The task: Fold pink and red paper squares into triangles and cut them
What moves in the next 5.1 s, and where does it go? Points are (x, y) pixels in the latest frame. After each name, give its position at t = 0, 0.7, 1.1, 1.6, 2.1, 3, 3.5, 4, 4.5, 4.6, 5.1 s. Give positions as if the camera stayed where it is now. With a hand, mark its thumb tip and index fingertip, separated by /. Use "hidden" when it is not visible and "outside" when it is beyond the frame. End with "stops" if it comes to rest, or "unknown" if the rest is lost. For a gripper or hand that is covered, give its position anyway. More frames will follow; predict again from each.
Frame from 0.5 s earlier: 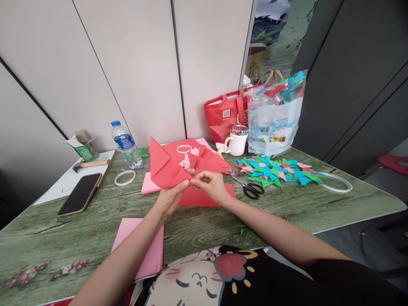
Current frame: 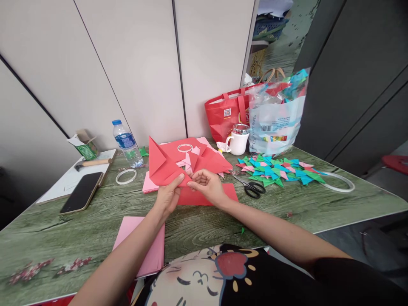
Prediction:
red folded paper: (166, 167) (166, 166) (162, 166) (162, 166) (162, 166) (164, 167) (162, 166) (169, 164) (184, 167) (185, 169) (188, 169)
left hand: (184, 175)/(181, 170) (184, 175)/(180, 170) (180, 172)/(176, 165) (180, 173)/(177, 168) (180, 173)/(177, 169) (183, 174)/(180, 172) (179, 172)/(173, 165) (187, 179)/(183, 171) (193, 182)/(191, 179) (190, 180)/(189, 178) (187, 177)/(184, 183)
right hand: (189, 184)/(193, 180) (188, 184)/(193, 181) (188, 187)/(188, 183) (188, 185)/(188, 186) (187, 186)/(188, 187) (186, 186)/(188, 189) (189, 186)/(189, 186) (193, 177)/(191, 175) (194, 176)/(197, 180) (195, 175)/(198, 178) (197, 174)/(200, 177)

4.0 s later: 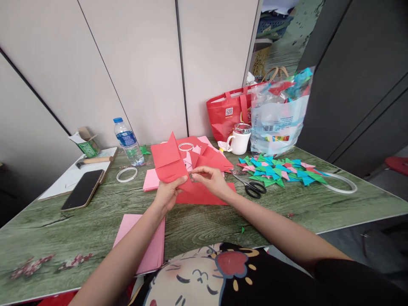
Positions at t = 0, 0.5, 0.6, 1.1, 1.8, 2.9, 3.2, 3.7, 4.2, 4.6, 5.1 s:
red folded paper: (170, 162) (185, 166) (186, 168) (187, 168) (187, 173) (188, 167) (184, 162) (176, 159) (190, 160) (209, 162) (210, 157)
left hand: (188, 177)/(184, 170) (194, 181)/(192, 178) (191, 179)/(190, 177) (188, 176)/(185, 181) (199, 185)/(197, 193) (194, 180)/(195, 183) (189, 175)/(189, 180) (185, 174)/(184, 178) (187, 175)/(185, 182) (193, 189)/(189, 176) (191, 183)/(180, 167)
right hand: (194, 176)/(192, 174) (195, 174)/(198, 179) (196, 174)/(199, 177) (197, 173)/(201, 176) (196, 172)/(199, 175) (193, 185)/(194, 175) (197, 183)/(195, 173) (197, 178)/(197, 168) (205, 170)/(203, 166) (221, 154)/(218, 151) (205, 192)/(207, 187)

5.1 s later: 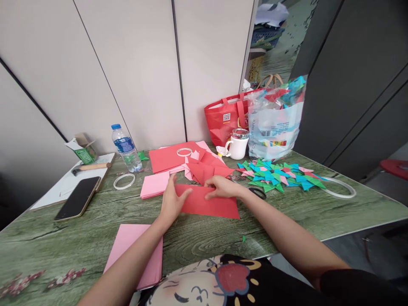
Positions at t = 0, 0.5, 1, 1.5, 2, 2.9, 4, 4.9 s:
red folded paper: (207, 201) (195, 183) (170, 171) (172, 170) (174, 163) (172, 162) (168, 163) (168, 166)
left hand: (190, 190)/(178, 173) (195, 189)/(198, 180) (178, 178)/(178, 168) (191, 187)/(190, 181) (189, 185)/(186, 183) (187, 185)/(186, 181) (186, 184)/(184, 180) (186, 183)/(182, 180)
right hand: (204, 199)/(206, 193) (200, 176)/(198, 168) (192, 191)/(195, 189) (194, 182)/(199, 180) (191, 189)/(191, 186) (185, 196)/(185, 192) (185, 197)/(187, 195) (186, 199)/(186, 195)

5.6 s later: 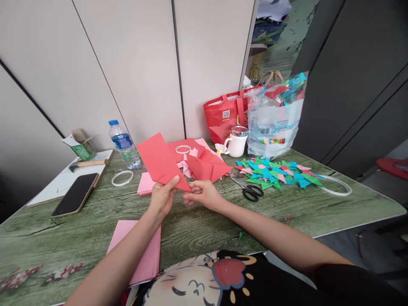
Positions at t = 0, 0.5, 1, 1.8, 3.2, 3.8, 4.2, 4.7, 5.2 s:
red folded paper: (161, 162) (159, 162) (158, 162) (158, 164) (170, 166) (176, 160) (174, 162) (176, 160) (187, 161)
left hand: (180, 177)/(177, 174) (178, 176)/(175, 173) (177, 175)/(174, 173) (176, 174)/(172, 172) (186, 182)/(182, 179) (192, 188)/(191, 185) (191, 190)/(189, 188) (180, 182)/(178, 180) (172, 173)/(172, 170)
right hand: (184, 197)/(183, 192) (184, 191)/(188, 192) (184, 191)/(188, 191) (186, 189)/(188, 190) (186, 193)/(186, 190) (192, 185)/(191, 181) (190, 190)/(191, 183) (195, 187)/(194, 179) (202, 179)/(202, 171)

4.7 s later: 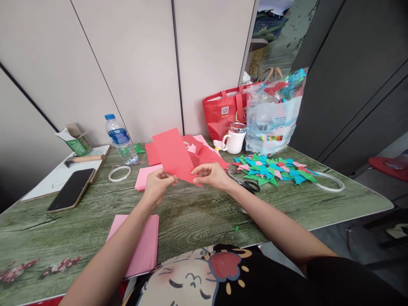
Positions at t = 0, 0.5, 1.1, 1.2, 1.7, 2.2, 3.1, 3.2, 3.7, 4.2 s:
red folded paper: (174, 156) (185, 157) (174, 155) (174, 158) (165, 152) (196, 177) (173, 171) (170, 170) (166, 168) (167, 168)
left hand: (178, 178)/(176, 176) (169, 169)/(169, 165) (181, 174)/(184, 178) (182, 174)/(184, 178) (175, 170)/(177, 175) (182, 182)/(176, 191) (181, 179)/(183, 167) (176, 172)/(176, 161) (176, 171)/(181, 161) (185, 179)/(182, 164)
right hand: (192, 182)/(191, 175) (200, 174)/(199, 167) (191, 182)/(192, 176) (191, 182)/(192, 176) (198, 176)/(204, 171) (215, 149)/(207, 155) (201, 167)/(199, 165) (201, 169)/(196, 167) (192, 179)/(194, 176) (189, 176)/(192, 168)

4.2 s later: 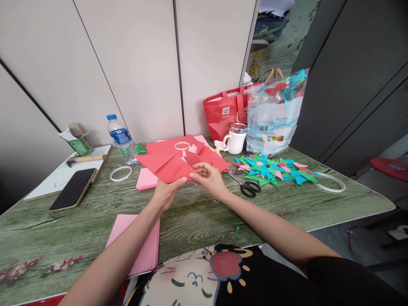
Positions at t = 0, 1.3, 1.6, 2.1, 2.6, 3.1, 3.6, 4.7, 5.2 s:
red folded paper: (168, 167) (164, 166) (164, 166) (167, 163) (166, 163) (166, 162) (161, 164) stops
left hand: (186, 178)/(183, 164) (182, 176)/(177, 174) (183, 176)/(178, 175) (186, 179)/(183, 176) (185, 177)/(183, 175) (185, 177)/(182, 176) (181, 174)/(177, 172) stops
right hand: (190, 175)/(193, 168) (184, 184)/(187, 184) (183, 185)/(186, 185) (186, 183)/(188, 182) (187, 182)/(189, 182) (186, 182)/(188, 183) (186, 183)/(189, 179) (190, 176)/(191, 176) (189, 177)/(191, 176)

